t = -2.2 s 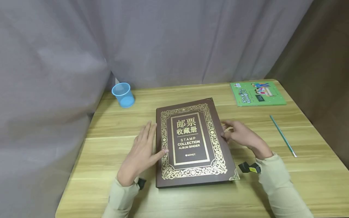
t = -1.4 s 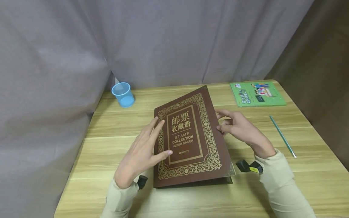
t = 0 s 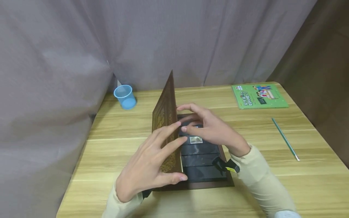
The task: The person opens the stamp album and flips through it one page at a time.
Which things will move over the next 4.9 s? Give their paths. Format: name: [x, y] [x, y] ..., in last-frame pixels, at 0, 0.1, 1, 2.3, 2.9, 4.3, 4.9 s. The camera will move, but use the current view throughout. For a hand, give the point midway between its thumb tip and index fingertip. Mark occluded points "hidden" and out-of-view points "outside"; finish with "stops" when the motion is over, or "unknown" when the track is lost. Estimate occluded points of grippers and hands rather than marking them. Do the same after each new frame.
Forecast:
brown stamp album binder: [172, 139] [171, 139] [161, 147] [155, 148] [156, 149] [159, 152] [158, 153]
left hand: [192, 156] [190, 158] [165, 159] [112, 158] [98, 157] [99, 171] [114, 173]
right hand: [185, 120] [183, 120] [201, 119] [209, 127] [211, 127] [212, 129] [213, 130]

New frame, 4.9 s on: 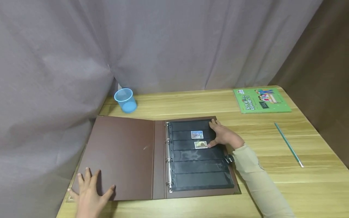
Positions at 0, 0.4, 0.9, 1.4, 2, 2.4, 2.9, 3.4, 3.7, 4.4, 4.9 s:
black album page with blue and yellow-green stamps: [198, 154] [199, 154] [199, 154] [199, 154] [199, 153] [199, 152] [197, 149] [194, 146] [191, 144] [180, 144] [172, 146]
left hand: [113, 178] [131, 178] [152, 179] [158, 179] stops
right hand: [214, 134] [214, 134] [214, 134] [214, 132] [221, 132] [225, 139] [224, 134] [217, 129] [213, 127] [193, 126] [178, 126]

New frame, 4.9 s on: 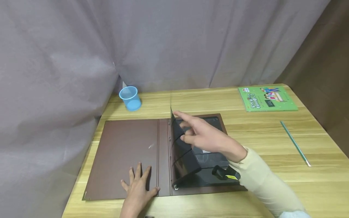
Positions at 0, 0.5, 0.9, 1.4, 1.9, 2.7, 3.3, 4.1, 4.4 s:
black album page with blue and yellow-green stamps: [177, 144] [169, 144] [165, 144] [162, 145] [159, 144] [152, 147] [146, 150] [146, 154] [147, 154]
left hand: [161, 176] [157, 165] [160, 148] [169, 141] [161, 147] [143, 154] [132, 157] [129, 164] [129, 167]
right hand: [184, 124] [170, 125] [164, 126] [160, 126] [184, 122] [211, 129] [217, 132] [217, 133] unknown

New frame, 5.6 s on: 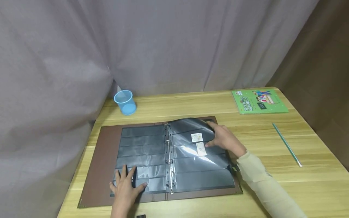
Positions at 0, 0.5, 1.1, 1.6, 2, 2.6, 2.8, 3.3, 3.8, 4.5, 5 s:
black album page with two pale stamps: [200, 154] [200, 153] [200, 152] [197, 148] [194, 145] [188, 143] [186, 142] [179, 143] [175, 146] [160, 145] [153, 145]
right hand: [212, 133] [217, 129] [226, 138] [223, 138] [217, 135] [206, 131] [202, 130] [191, 129] [182, 129] [160, 137] [176, 129]

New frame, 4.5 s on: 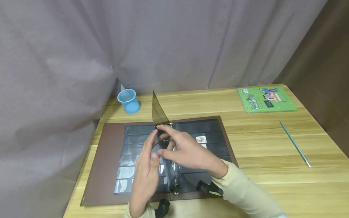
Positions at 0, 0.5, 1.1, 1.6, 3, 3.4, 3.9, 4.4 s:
black album page with two pale stamps: [164, 147] [158, 148] [151, 150] [147, 152] [146, 158] stops
left hand: [162, 139] [152, 143] [133, 152] [128, 154] [128, 163] [128, 167] [131, 169] [151, 161]
right hand: [164, 138] [180, 130] [213, 125] [219, 129] [219, 134] [219, 134] [219, 133] [219, 129]

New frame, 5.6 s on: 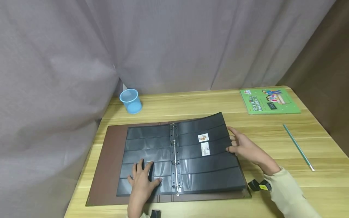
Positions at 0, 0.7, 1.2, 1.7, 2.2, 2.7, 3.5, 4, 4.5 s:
black album page with orange-patterned and white stamps: [206, 154] [203, 150] [200, 147] [194, 146] [186, 146] [180, 149] [163, 148] [153, 150] [148, 154]
right hand: [233, 136] [228, 128] [223, 122] [209, 121] [194, 120] [182, 118] [167, 120] [199, 119] [213, 123]

